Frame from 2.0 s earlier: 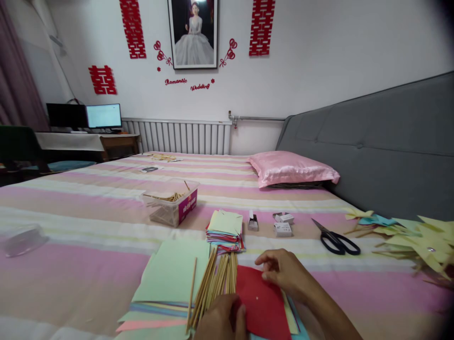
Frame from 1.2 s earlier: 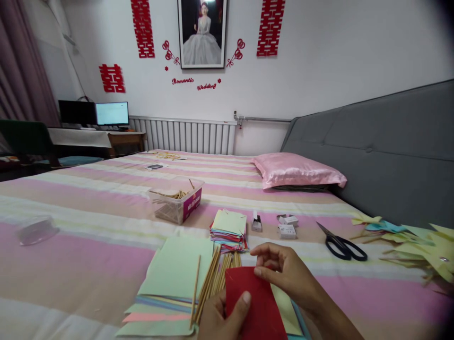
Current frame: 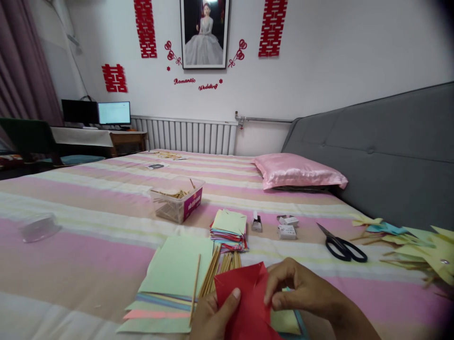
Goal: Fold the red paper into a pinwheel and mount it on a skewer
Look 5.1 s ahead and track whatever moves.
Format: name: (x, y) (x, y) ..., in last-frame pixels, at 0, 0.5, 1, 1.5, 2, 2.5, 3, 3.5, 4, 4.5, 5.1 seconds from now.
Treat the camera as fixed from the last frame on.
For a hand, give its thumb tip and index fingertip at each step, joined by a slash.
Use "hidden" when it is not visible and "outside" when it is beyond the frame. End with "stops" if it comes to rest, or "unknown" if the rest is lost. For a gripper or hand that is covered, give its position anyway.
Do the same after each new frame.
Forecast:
red pinwheel paper: (247, 304) (246, 303) (247, 303) (248, 302) (236, 291) (227, 290) (221, 286) (223, 284) stops
left hand: (240, 288)/(251, 291) (242, 289)/(253, 294) (244, 289)/(254, 293) (248, 296)/(253, 295) (236, 283)/(236, 277) (225, 279)/(226, 276) (219, 277)/(222, 276) (225, 280)/(225, 286) (229, 278)/(227, 284) (234, 280)/(231, 286) (226, 277)/(228, 278)
right hand: (272, 307)/(265, 308) (259, 301)/(264, 298) (256, 304)/(264, 298) (258, 297)/(264, 295) (244, 283)/(243, 238) (249, 266)/(247, 238) (243, 305)/(234, 297) (234, 284)/(239, 291) (233, 278)/(244, 286) (234, 278)/(242, 287) (234, 273)/(245, 249)

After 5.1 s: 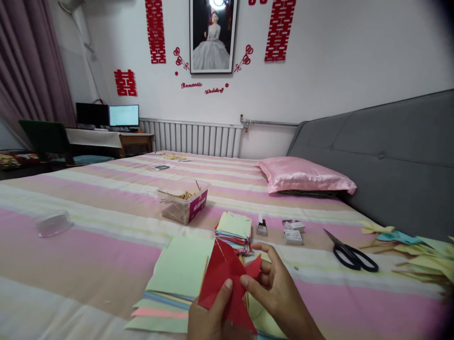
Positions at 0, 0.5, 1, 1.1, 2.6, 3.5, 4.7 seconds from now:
red pinwheel paper: (231, 283) (246, 287) (249, 304) (249, 304) (226, 282) stops
left hand: (233, 278)/(235, 279) (234, 279)/(240, 276) (253, 301)/(249, 302) (254, 302)/(250, 302) (230, 280)/(228, 287) (239, 281)/(233, 291) (232, 281)/(229, 287)
right hand: (241, 274)/(252, 251) (252, 273)/(252, 247) (253, 299)/(247, 258) (252, 300)/(247, 258) (234, 284)/(240, 293) (235, 283)/(240, 295) (238, 281)/(247, 263)

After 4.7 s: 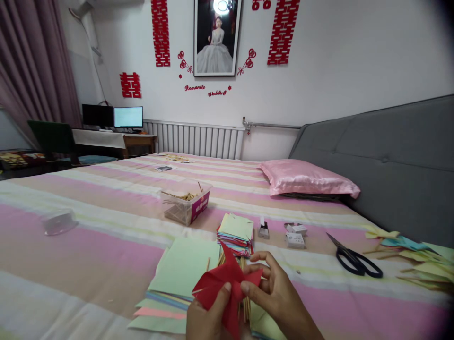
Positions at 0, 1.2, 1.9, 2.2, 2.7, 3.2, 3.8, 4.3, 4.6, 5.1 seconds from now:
red pinwheel paper: (229, 283) (251, 304) (226, 287) (224, 286) (225, 283) (229, 281) (231, 281) (232, 287) (240, 293) (242, 295)
right hand: (241, 282)/(249, 265) (256, 314)/(248, 269) (256, 285)/(250, 275) (244, 329)/(222, 311) (228, 297)/(232, 310) (236, 286)/(238, 296) (237, 288)/(241, 297) (303, 273)/(296, 263) (302, 278)/(295, 278) (300, 275)/(296, 277)

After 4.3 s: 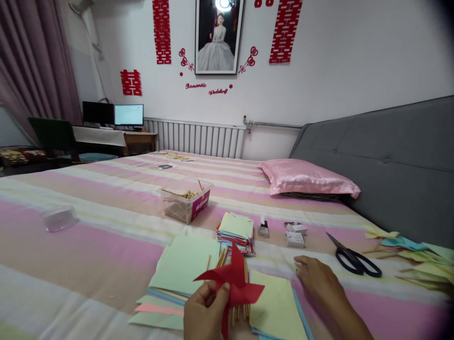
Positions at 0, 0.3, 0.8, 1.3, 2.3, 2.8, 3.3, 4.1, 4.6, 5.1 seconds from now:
red pinwheel paper: (233, 284) (240, 290) (242, 292) (239, 291) (240, 289) (236, 281) (235, 280) (235, 281) (238, 281) (242, 284)
left hand: (232, 281)/(226, 293) (236, 286)/(236, 295) (237, 290)/(236, 301) (238, 291)/(232, 302) (239, 288)/(237, 297) (244, 292)/(236, 299) (239, 287)/(237, 292) (242, 286)/(238, 291) (241, 288)/(243, 292) (240, 288)/(243, 291)
right hand: (303, 271)/(296, 262) (302, 276)/(295, 276) (299, 273)/(296, 275) (285, 271)/(280, 272) (284, 260)/(281, 262) (243, 301)/(242, 307) (244, 288)/(243, 297) (242, 289)/(245, 302) (243, 289)/(246, 299) (242, 289)/(244, 262)

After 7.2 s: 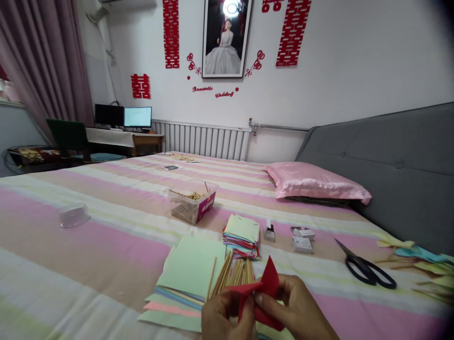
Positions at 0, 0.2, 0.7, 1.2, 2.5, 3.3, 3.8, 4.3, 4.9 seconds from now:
red pinwheel paper: (257, 293) (257, 292) (252, 289) (275, 279) (282, 271) (286, 289) (286, 287) (286, 285) (272, 297)
small metal pin: (253, 295) (253, 295) (249, 293) (268, 279) hidden hidden hidden hidden hidden
wooden skewer: hidden hidden hidden hidden hidden (261, 276) (255, 274) (257, 275) (250, 282)
right hand: (250, 297)/(248, 295) (251, 296)/(248, 294) (255, 296)/(245, 283) (268, 276)/(265, 274) (277, 267)/(277, 269) (293, 280)/(288, 282) (297, 283)/(290, 280) (299, 282)/(290, 279) (279, 296)/(274, 289)

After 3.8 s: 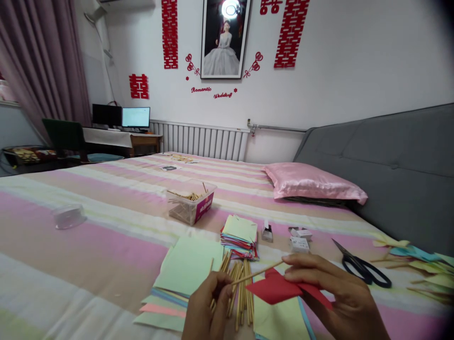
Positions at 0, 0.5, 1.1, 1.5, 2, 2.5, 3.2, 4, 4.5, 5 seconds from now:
red pinwheel paper: (282, 287) (282, 285) (268, 297) (267, 300) (269, 304) (269, 305) (270, 305) (272, 306) (273, 305) (274, 290)
wooden skewer: (252, 275) (254, 276) (247, 283) (248, 285) (251, 287) (251, 287) (252, 288) (252, 289) (253, 290) hidden
left hand: (232, 286)/(235, 294) (231, 284)/(234, 292) (235, 290)/(240, 292) (234, 290)/(240, 297) (235, 291)/(240, 301) (235, 290)/(240, 299) (236, 289)/(241, 299) (236, 291)/(240, 302) (237, 294)/(241, 304) (242, 296)/(247, 303)
right hand: (294, 284)/(286, 281) (295, 282)/(286, 279) (276, 296)/(271, 289) (274, 298)/(270, 292) (276, 298)/(275, 296) (274, 300)/(276, 299) (272, 303)/(275, 300) (274, 300)/(275, 299) (278, 304)/(279, 299) (274, 287)/(279, 285)

